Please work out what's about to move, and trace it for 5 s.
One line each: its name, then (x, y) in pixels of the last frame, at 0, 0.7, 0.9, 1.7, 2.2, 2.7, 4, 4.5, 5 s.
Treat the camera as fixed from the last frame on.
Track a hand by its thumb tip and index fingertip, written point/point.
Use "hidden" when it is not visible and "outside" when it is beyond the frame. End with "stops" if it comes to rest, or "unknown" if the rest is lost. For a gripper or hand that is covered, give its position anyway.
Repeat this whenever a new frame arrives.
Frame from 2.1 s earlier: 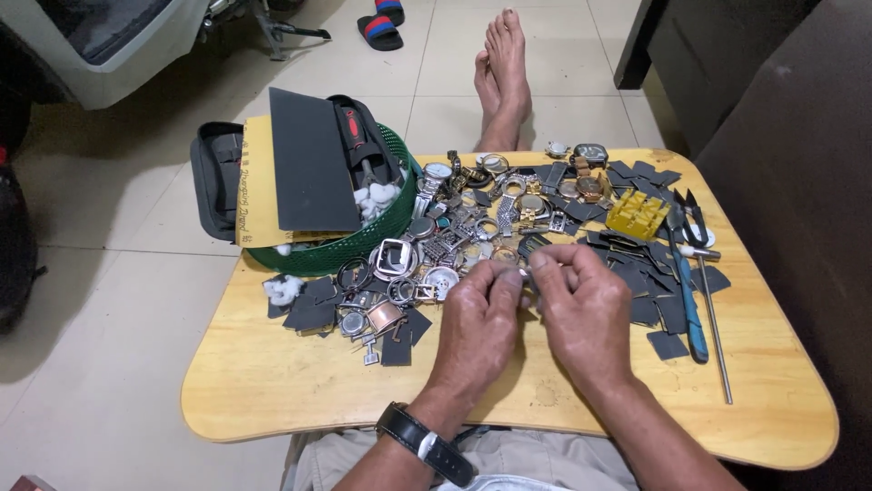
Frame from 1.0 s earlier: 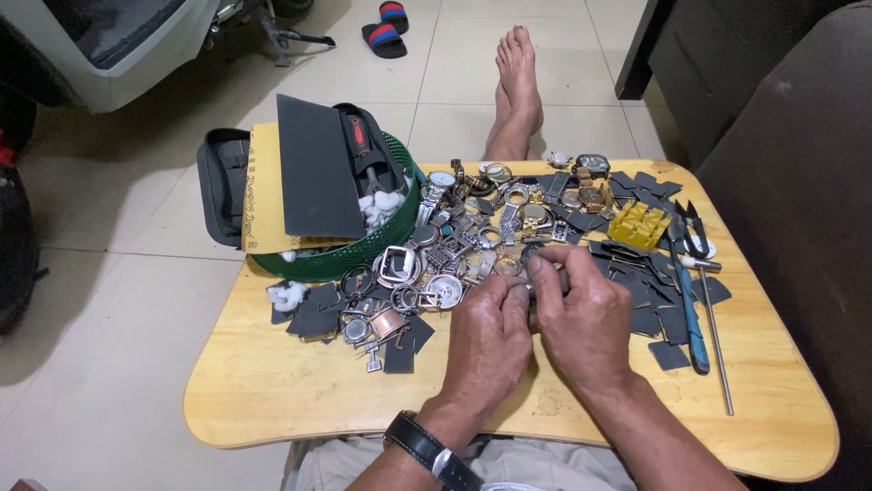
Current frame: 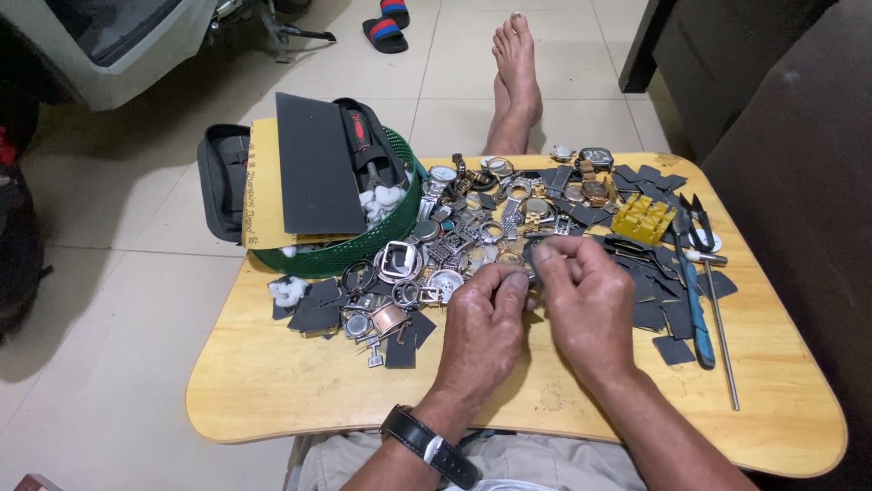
left hand: (517, 279)/(537, 282) (516, 276)/(533, 282) (518, 274)/(533, 282) (525, 277)/(535, 290) (526, 268)/(537, 288) (523, 270)/(532, 286) (513, 275)/(538, 286) (529, 287)/(541, 276) (539, 296)/(545, 293)
right hand: (546, 250)/(543, 245) (534, 256)/(533, 254) (544, 245)/(540, 244) (544, 257)/(534, 254) (567, 247)/(562, 244) (543, 265)/(539, 263) (551, 255)/(547, 251) (551, 265)/(557, 258) (557, 256)/(574, 238)

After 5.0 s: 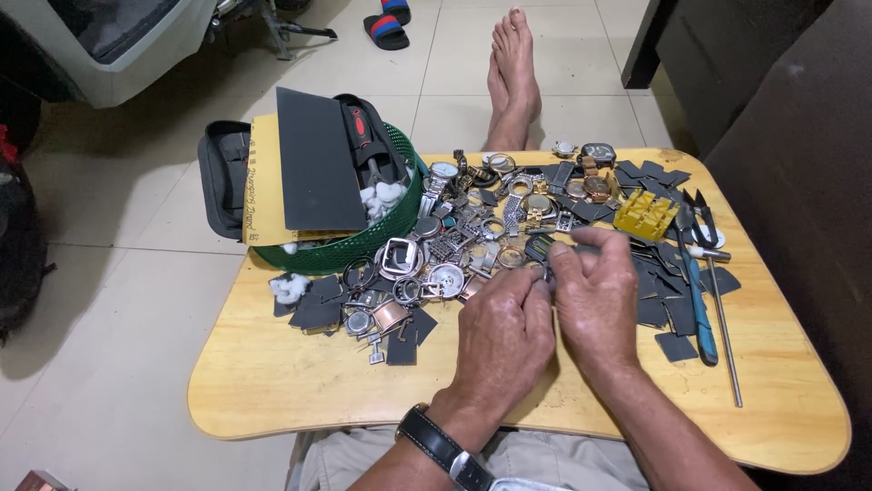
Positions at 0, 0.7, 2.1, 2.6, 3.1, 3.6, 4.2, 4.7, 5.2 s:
small dark gray sandpaper piece: (550, 271) (543, 271) (549, 274) (547, 278) (555, 276) (551, 269) (555, 262) (556, 251) (556, 253)
left hand: (541, 291)/(547, 288) (530, 286)/(539, 296) (521, 280)/(544, 280) (517, 279)/(541, 277) (523, 279)/(546, 280) (521, 280)/(545, 284) (533, 286)/(539, 300) (522, 281)/(543, 287) (526, 286)/(545, 293)
right hand: (558, 252)/(576, 234) (543, 265)/(538, 257) (547, 265)/(545, 247) (543, 264)/(535, 250) (552, 261)/(556, 244) (543, 261)/(551, 247) (554, 266)/(554, 247) (546, 258)/(559, 237) (550, 259)/(564, 237)

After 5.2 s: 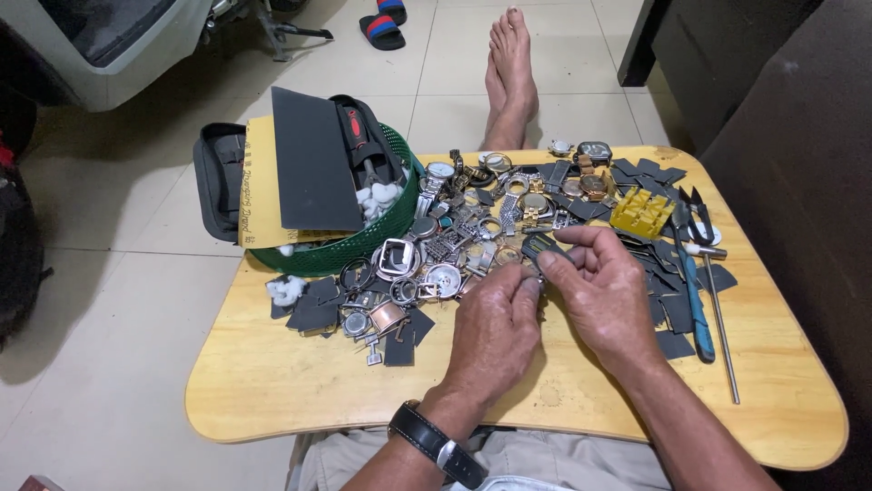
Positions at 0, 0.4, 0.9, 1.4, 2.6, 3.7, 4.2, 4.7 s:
small dark gray sandpaper piece: (553, 251) (552, 259) (549, 264) (549, 265) (550, 262) (563, 255) (560, 255) (539, 273)
right hand: (548, 258)/(561, 235) (544, 263)/(562, 237) (548, 270)/(564, 245) (547, 276)/(558, 251) (554, 269)/(559, 254) (567, 252)/(574, 239) (564, 254)/(568, 239) (554, 264)/(557, 248)

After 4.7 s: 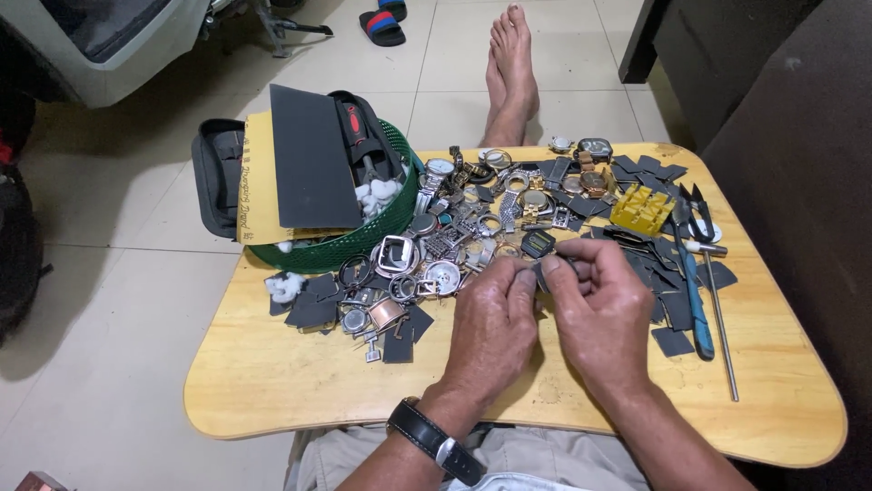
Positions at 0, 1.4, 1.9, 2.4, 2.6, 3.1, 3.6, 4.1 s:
small dark gray sandpaper piece: (541, 273) (560, 250) (550, 249) (548, 264) (560, 255) (554, 246) (549, 264) (554, 267)
left hand: (519, 275)/(541, 278) (536, 288)/(544, 301) (531, 286)/(539, 301) (517, 276)/(536, 287) (518, 279)/(542, 287) (520, 279)/(544, 285) (516, 275)/(539, 284) (532, 308)/(554, 283)
right hand: (556, 265)/(559, 248) (558, 256)/(572, 237) (553, 257)/(566, 240) (552, 266)/(564, 248) (557, 256)/(569, 237) (554, 248)/(569, 232) (550, 263)/(565, 242) (559, 261)/(568, 247)

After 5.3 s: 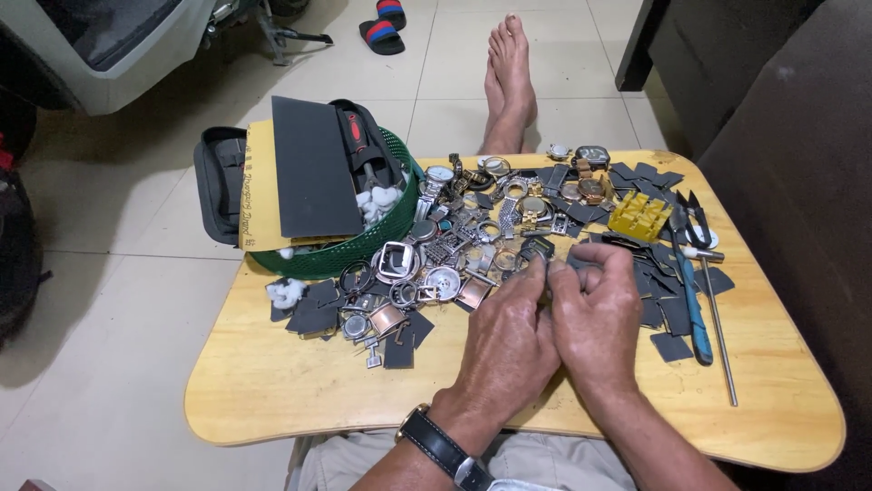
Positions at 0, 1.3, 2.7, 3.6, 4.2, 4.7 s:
small silver metal watch part: (545, 273) (546, 271) (533, 282) (528, 280) (533, 277) (539, 278)
small dark gray sandpaper piece: (553, 266) (552, 271) (537, 274) (535, 277) (546, 259) (548, 263)
left hand: (555, 309)/(541, 262) (540, 307)/(537, 262) (527, 289)/(547, 279) (517, 284)/(537, 281) (523, 287)/(539, 282) (531, 288)/(542, 290)
right hand: (558, 270)/(576, 253) (559, 271)/(578, 253) (546, 264)/(557, 254) (543, 268)/(549, 259) (558, 251)/(563, 241) (550, 266)/(558, 252)

